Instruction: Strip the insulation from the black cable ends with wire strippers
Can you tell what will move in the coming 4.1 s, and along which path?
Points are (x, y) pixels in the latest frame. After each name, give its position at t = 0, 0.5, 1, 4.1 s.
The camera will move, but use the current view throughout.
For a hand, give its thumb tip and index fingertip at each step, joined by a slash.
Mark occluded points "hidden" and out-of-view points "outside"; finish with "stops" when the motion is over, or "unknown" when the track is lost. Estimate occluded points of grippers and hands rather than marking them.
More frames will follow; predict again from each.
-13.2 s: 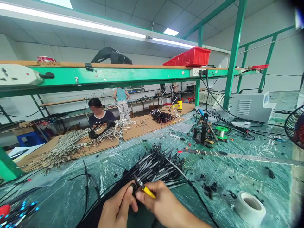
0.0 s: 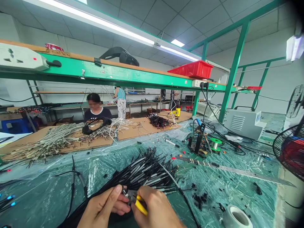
yellow-handled wire cutters: (137, 202) (133, 197) (133, 202) (134, 205)
left hand: (124, 186)/(127, 203) (121, 184)/(124, 189) (120, 181)/(123, 196) (119, 195)/(122, 191)
right hand: (139, 208)/(138, 206) (130, 208)/(135, 215) (135, 210)/(134, 206) (127, 217)/(133, 222)

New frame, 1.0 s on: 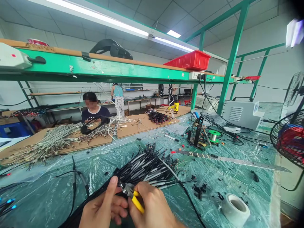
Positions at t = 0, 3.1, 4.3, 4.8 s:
yellow-handled wire cutters: (133, 197) (134, 200) (138, 205) (134, 196)
left hand: (118, 178)/(123, 192) (118, 192)/(122, 188) (118, 191)/(121, 184) (126, 189)/(125, 184)
right hand: (135, 204)/(135, 201) (127, 212)/(134, 216) (125, 202)/(129, 190) (125, 205)/(128, 190)

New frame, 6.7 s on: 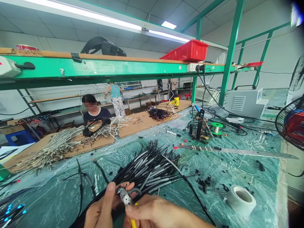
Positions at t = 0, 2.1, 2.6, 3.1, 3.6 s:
yellow-handled wire cutters: (129, 206) (135, 204) (138, 191) (135, 198) (136, 196)
black cable with grey sleeve: (117, 189) (117, 195) (91, 188) (116, 189) (116, 185)
left hand: (115, 181)/(129, 185) (116, 186)/(118, 200) (83, 181)/(75, 201) (113, 183)/(109, 183) (120, 181)/(120, 176)
right hand: (130, 206)/outside (128, 213)/outside (129, 210)/(129, 202) (125, 206)/(127, 202) (126, 205)/(128, 202)

